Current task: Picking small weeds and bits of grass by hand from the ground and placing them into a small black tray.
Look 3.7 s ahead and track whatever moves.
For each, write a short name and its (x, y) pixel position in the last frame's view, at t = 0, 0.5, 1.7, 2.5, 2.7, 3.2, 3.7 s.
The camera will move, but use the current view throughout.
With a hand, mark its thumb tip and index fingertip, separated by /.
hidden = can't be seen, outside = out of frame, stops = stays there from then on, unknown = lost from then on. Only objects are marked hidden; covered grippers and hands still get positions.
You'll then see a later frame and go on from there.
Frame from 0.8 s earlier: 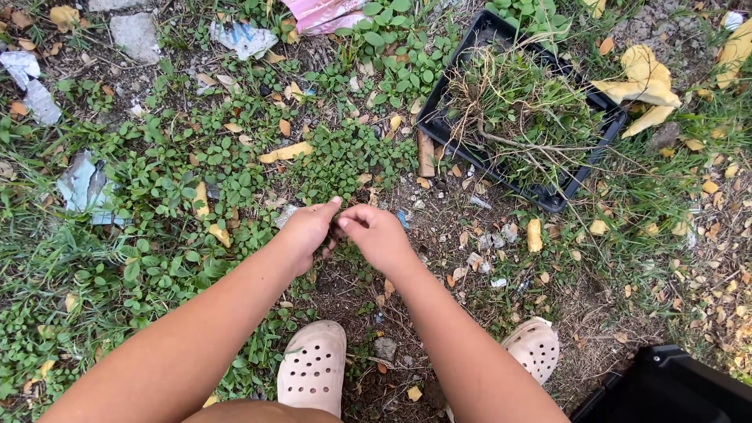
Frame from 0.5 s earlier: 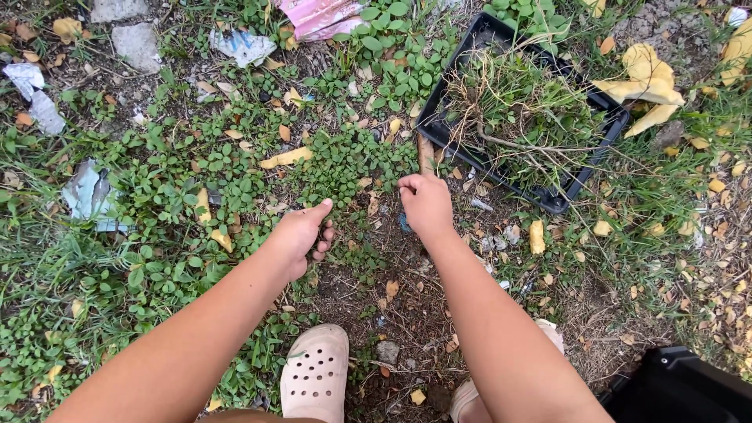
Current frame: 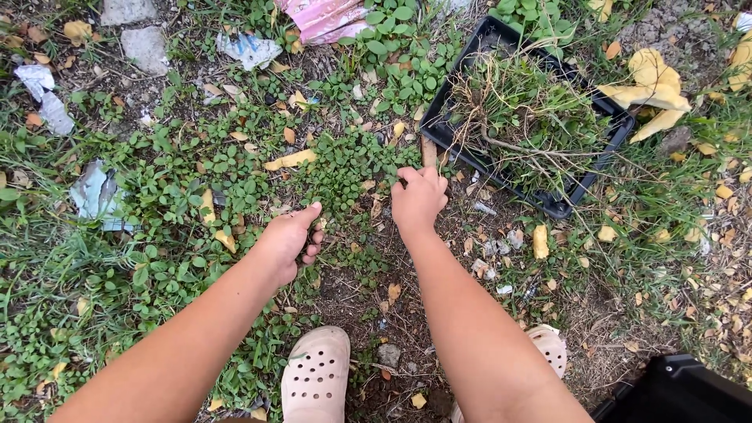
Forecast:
small bunch of pulled weeds: (309, 239) (311, 241) (319, 238) (318, 236) (318, 236) (318, 239) (332, 221)
small green weed sprigs: (403, 180) (408, 173) hidden (410, 242) (410, 237) (409, 224) (408, 210)
left hand: (319, 206)/(315, 227) (320, 207)/(316, 229) (333, 215)/(327, 235) (333, 212)/(327, 232) (332, 214)/(327, 233) (334, 214)/(329, 233) (352, 192)/(346, 211)
right hand: (394, 186)/(398, 177) (398, 173)/(403, 171) (387, 262)/(393, 253) (399, 247)/(407, 244) (395, 251)/(392, 242) (378, 256)/(379, 245) (397, 212)/(394, 206)

